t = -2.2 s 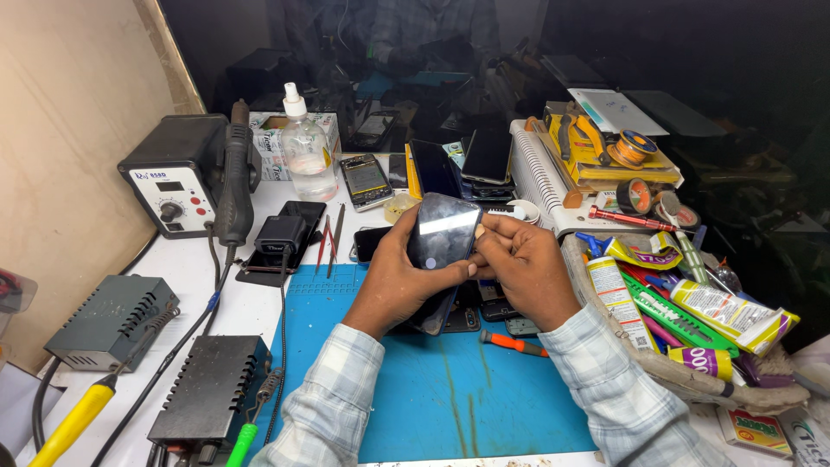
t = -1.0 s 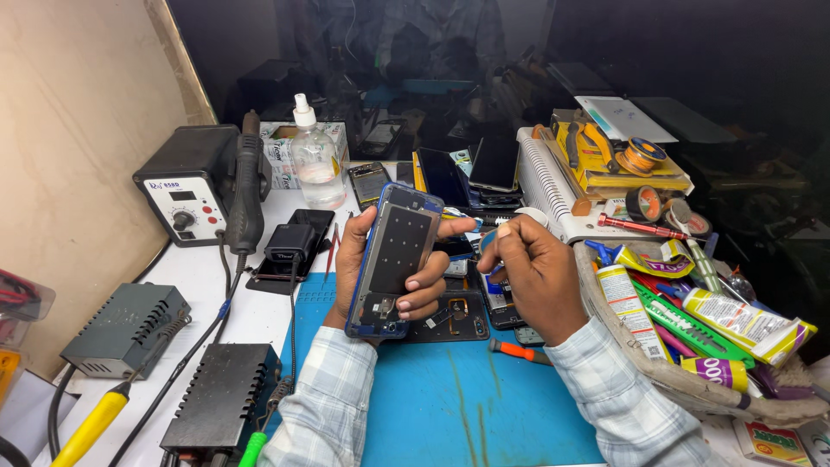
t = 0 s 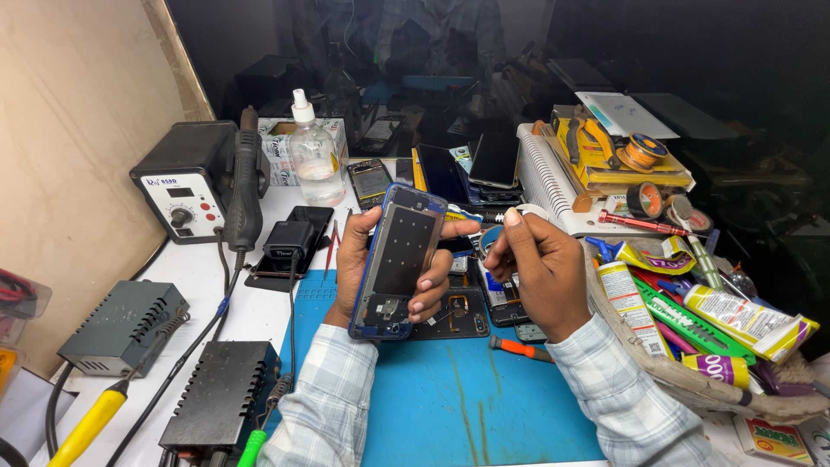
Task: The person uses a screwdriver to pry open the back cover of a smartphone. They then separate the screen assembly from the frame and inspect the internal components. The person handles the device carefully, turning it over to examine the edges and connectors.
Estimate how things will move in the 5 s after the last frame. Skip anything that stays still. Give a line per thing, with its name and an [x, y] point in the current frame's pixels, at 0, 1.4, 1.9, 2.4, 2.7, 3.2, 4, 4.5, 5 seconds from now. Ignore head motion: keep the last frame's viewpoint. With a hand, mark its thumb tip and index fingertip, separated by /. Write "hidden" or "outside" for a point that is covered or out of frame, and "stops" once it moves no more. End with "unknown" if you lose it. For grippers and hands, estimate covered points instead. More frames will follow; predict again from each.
blue-framed smartphone: [398, 262] [440, 258] [438, 259] [437, 259] [436, 260] [437, 258] [444, 259] stops
left hand: [375, 205]/[475, 223] [476, 262]/[441, 213] [470, 265]/[452, 218] [470, 266]/[450, 216] [470, 268]/[453, 219] [471, 266]/[441, 214] [475, 280]/[431, 204] stops
right hand: [515, 215]/[498, 252] [491, 232]/[469, 219] [489, 234]/[463, 233] [490, 237]/[465, 236] [489, 239]/[462, 238] [482, 243]/[462, 224] [473, 267]/[464, 230] [482, 250]/[468, 228] [492, 231]/[476, 247]

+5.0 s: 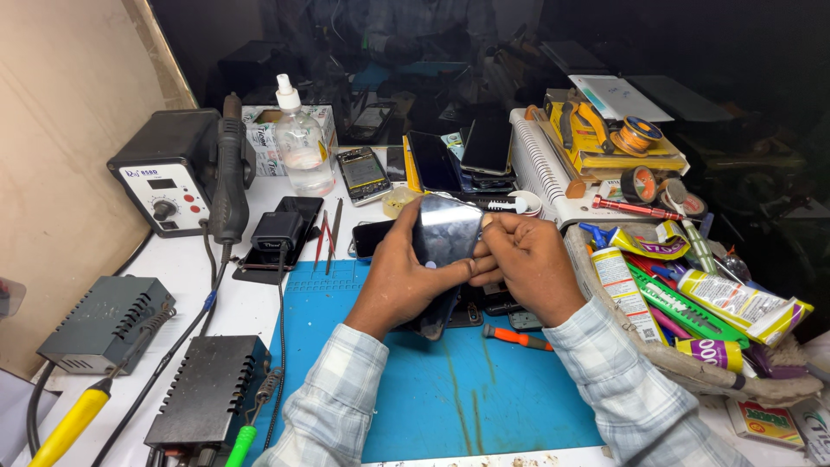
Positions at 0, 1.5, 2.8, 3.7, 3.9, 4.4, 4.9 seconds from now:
blue-framed smartphone: [441, 254] [435, 281] [433, 215] [401, 245] [397, 248] [378, 251] [389, 256]
left hand: [471, 267]/[425, 200] [463, 312]/[457, 233] [389, 196]/[369, 199] [390, 203]/[376, 210] [389, 207]/[365, 209] [384, 219]/[343, 197] [407, 230]/[368, 196]
right hand: [484, 222]/[469, 238] [482, 242]/[470, 267] [458, 236]/[461, 210] [443, 248]/[433, 217] [443, 254]/[425, 234] [432, 274]/[413, 264] [433, 274]/[425, 276]

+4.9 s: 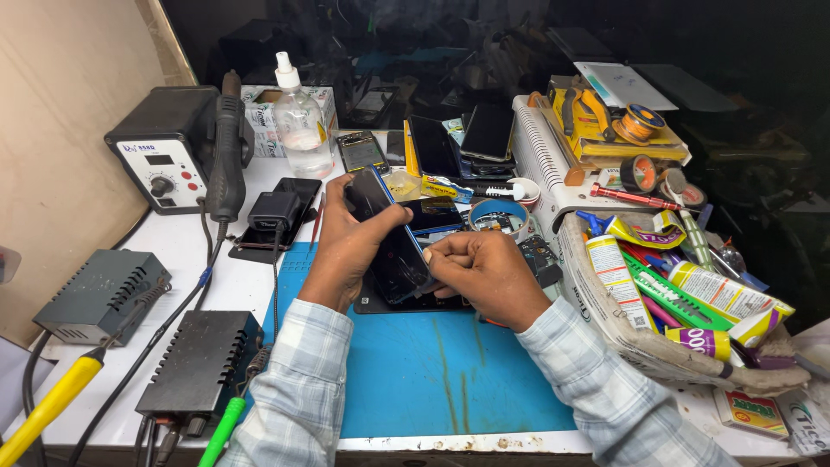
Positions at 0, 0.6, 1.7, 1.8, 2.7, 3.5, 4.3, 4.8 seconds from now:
blue-framed smartphone: [388, 239] [397, 245] [371, 230] [370, 230] [346, 247] [348, 252] [375, 214] [388, 224]
left hand: [406, 213]/[369, 178] [385, 191]/[376, 183] [359, 177]/[337, 168] [352, 176]/[339, 172] [312, 170]/[380, 159] [317, 172]/[393, 167] [334, 169]/[361, 183] [383, 184]/[349, 189]
right hand: [431, 258]/[424, 261] [452, 223]/[427, 222] [415, 274]/[401, 252] [413, 273]/[399, 251] [423, 257]/[418, 237] [423, 257]/[420, 240] [422, 253]/[414, 226] [427, 258]/[420, 222]

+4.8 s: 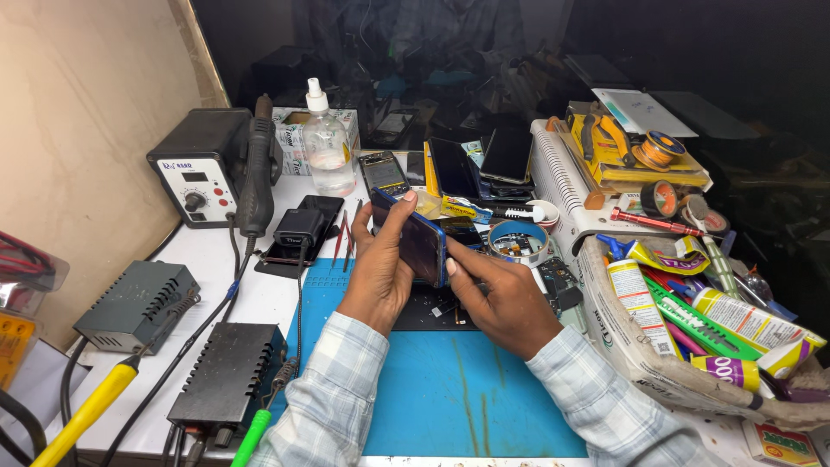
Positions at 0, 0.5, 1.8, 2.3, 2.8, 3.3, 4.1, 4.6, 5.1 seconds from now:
blue-framed smartphone: [412, 239] [411, 237] [411, 236] [443, 260] [454, 265] [465, 268] [418, 235] stops
left hand: [410, 200]/[374, 204] [417, 201]/[372, 193] [432, 206]/[382, 179] [444, 224]/[447, 191] [487, 273]/[470, 200] [496, 287]/[491, 209] [418, 209]/[402, 193] [412, 215]/[400, 198] [426, 230]/[403, 172]
right hand: [451, 272]/[444, 237] [452, 267]/[453, 214] [460, 264]/[441, 244] [470, 251]/[460, 237] [486, 236]/[471, 238] [514, 214]/[498, 240] [467, 253]/[440, 236] [471, 255]/[446, 240] [461, 279]/[449, 251]

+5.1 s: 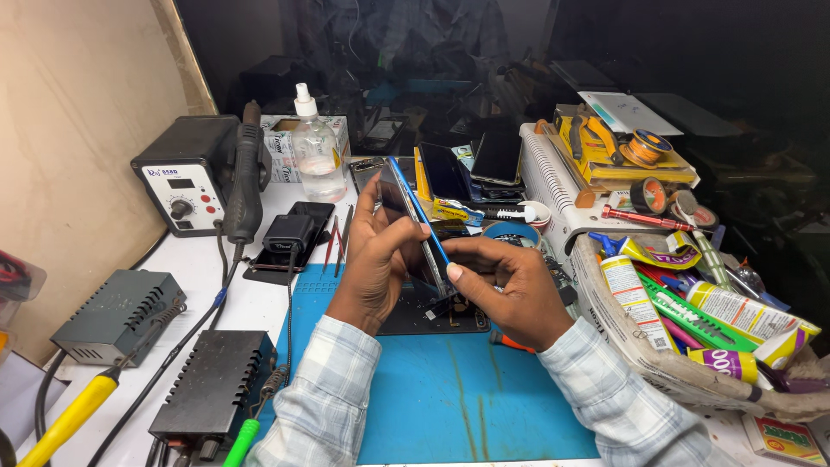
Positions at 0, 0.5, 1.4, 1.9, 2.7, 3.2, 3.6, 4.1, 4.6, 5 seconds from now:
blue-framed smartphone: [415, 231] [429, 237] [429, 243] [431, 243] [447, 261] [438, 274] [442, 282] [454, 281] [397, 231] [394, 230]
left hand: [418, 227]/[394, 170] [442, 245]/[403, 161] [465, 250]/[390, 160] [469, 253]/[394, 162] [472, 285]/[436, 185] [453, 306]/[450, 204] [451, 317]/[463, 217] [470, 307]/[466, 210] [385, 214]/[372, 174] [379, 215]/[372, 171]
right hand: [455, 276]/[442, 249] [462, 265]/[450, 249] [467, 248]/[461, 235] [470, 249]/[460, 239] [495, 219]/[473, 214] [498, 237]/[480, 251] [496, 244]/[482, 262] [501, 219]/[489, 248] [426, 311]/[428, 253] [432, 298]/[425, 251]

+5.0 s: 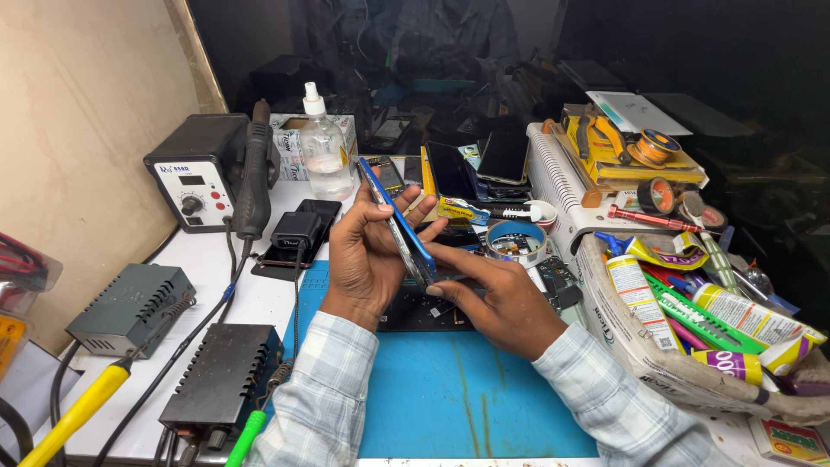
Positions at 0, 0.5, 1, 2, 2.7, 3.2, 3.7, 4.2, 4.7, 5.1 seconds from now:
blue-framed smartphone: [399, 226] [400, 219] [406, 218] [398, 234] [417, 252] [419, 254] [420, 255] [423, 244] [437, 226] [432, 230]
left hand: [385, 210]/[378, 168] [386, 210]/[369, 162] [391, 212]/[374, 161] [378, 220]/[393, 159] [375, 237]/[455, 181] [377, 237]/[460, 188] [378, 235]/[456, 203] [386, 222]/[452, 200] [404, 203]/[432, 203] [419, 202]/[445, 199]
right hand: [436, 292]/[430, 247] [449, 278]/[438, 246] [457, 266]/[459, 238] [436, 297]/[433, 253] [412, 325]/[426, 278] [415, 325]/[428, 283] [409, 334]/[427, 286] [418, 317]/[437, 271] [473, 255]/[479, 213] [499, 234]/[488, 201]

